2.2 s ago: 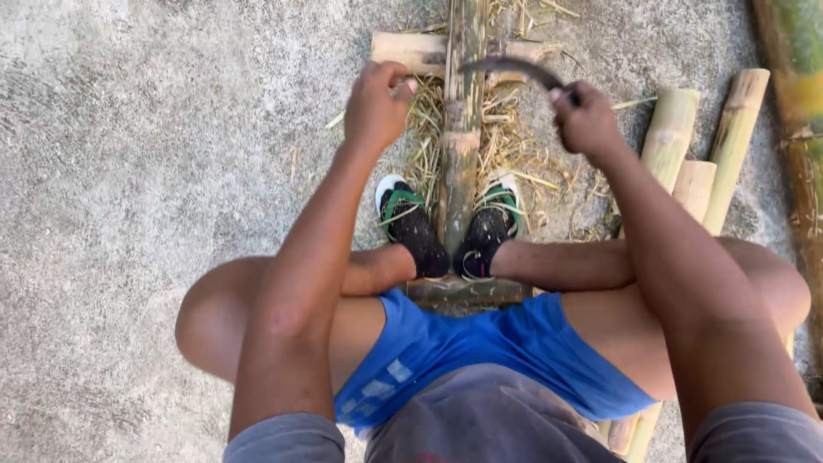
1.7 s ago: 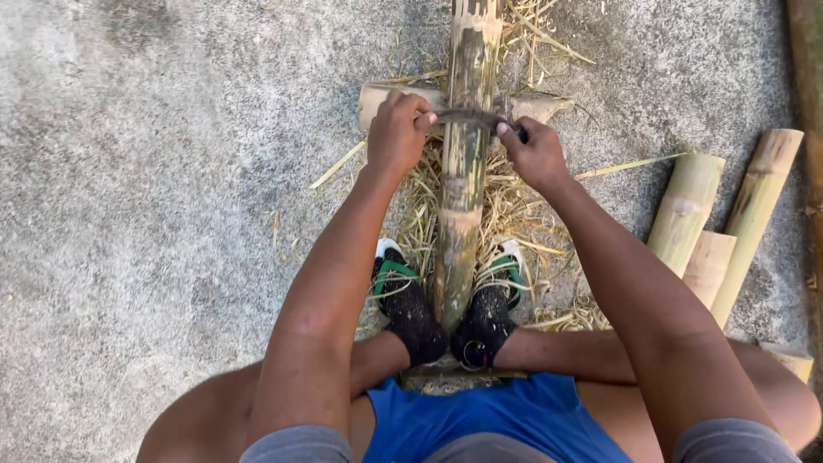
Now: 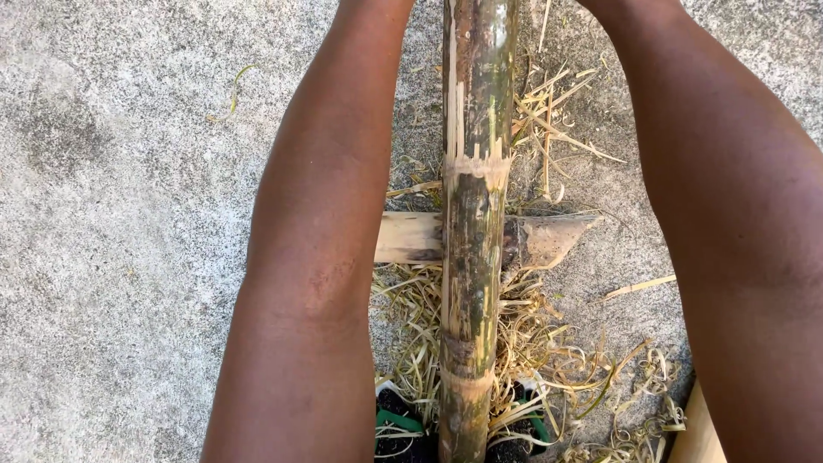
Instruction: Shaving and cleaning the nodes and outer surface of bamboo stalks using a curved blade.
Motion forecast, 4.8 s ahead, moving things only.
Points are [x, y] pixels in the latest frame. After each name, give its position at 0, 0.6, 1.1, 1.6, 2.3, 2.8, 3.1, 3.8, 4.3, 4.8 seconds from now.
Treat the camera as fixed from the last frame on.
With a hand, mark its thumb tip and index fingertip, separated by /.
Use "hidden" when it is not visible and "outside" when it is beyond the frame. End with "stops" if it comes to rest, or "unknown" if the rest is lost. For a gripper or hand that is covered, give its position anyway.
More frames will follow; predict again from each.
curved knife with dark handle: hidden hidden [495, 113] [488, 281] [489, 284] [483, 208] [480, 299] [488, 310] [491, 196] [485, 279]

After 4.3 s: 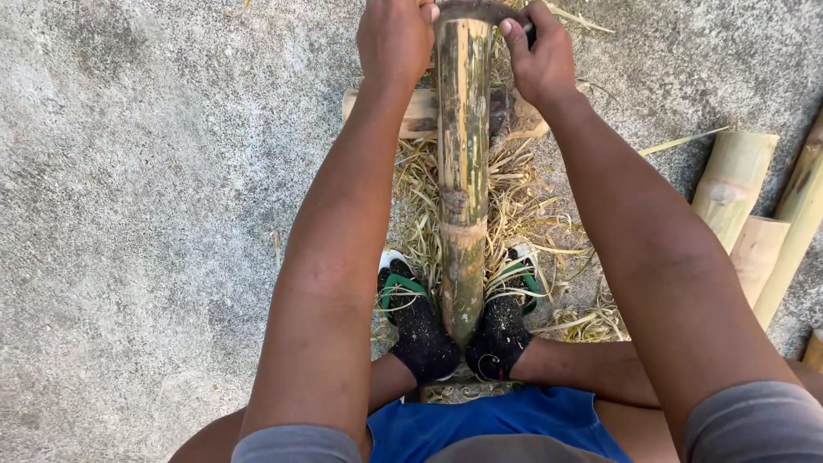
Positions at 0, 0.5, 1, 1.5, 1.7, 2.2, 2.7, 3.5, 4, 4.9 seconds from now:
curved knife with dark handle: [486, 10] [481, 106] [487, 223] [483, 10] [483, 3] [483, 176] [482, 143] [469, 128] [475, 245] hidden
left hand: [428, 8]/[420, 11] [425, 107]/[427, 110] [438, 223]/[439, 225] [428, 21]/[424, 19] outside/[417, 5] [435, 174]/[435, 171] [431, 146]/[430, 147] [418, 128]/[418, 126] [428, 250]/[433, 251] outside
right hand: [502, 23]/[516, 32] [504, 111]/[509, 119] [503, 228]/[515, 231] [504, 24]/[514, 32] [501, 17]/[511, 26] [502, 183]/[505, 183] [504, 149]/[511, 153] [488, 136]/[496, 142] [492, 250]/[503, 248] outside

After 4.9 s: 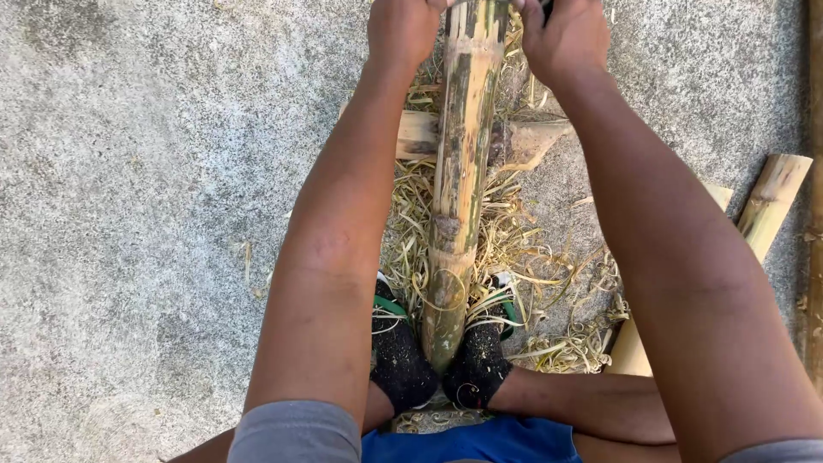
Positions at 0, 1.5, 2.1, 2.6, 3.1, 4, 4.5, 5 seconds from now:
curved knife with dark handle: hidden [511, 14] [492, 154] [559, 10] [480, 217] [545, 34] [490, 145] [470, 286]
left hand: outside [451, 0]/[439, 7] [441, 161]/[441, 165] outside [433, 223]/[434, 224] unknown
right hand: outside/[541, 3] [533, 28]/[535, 28] [513, 157]/[519, 167] [546, 3]/[546, 10] [494, 224]/[500, 230] [528, 25]/[530, 28] [501, 156]/[509, 158] [485, 280]/[490, 273]

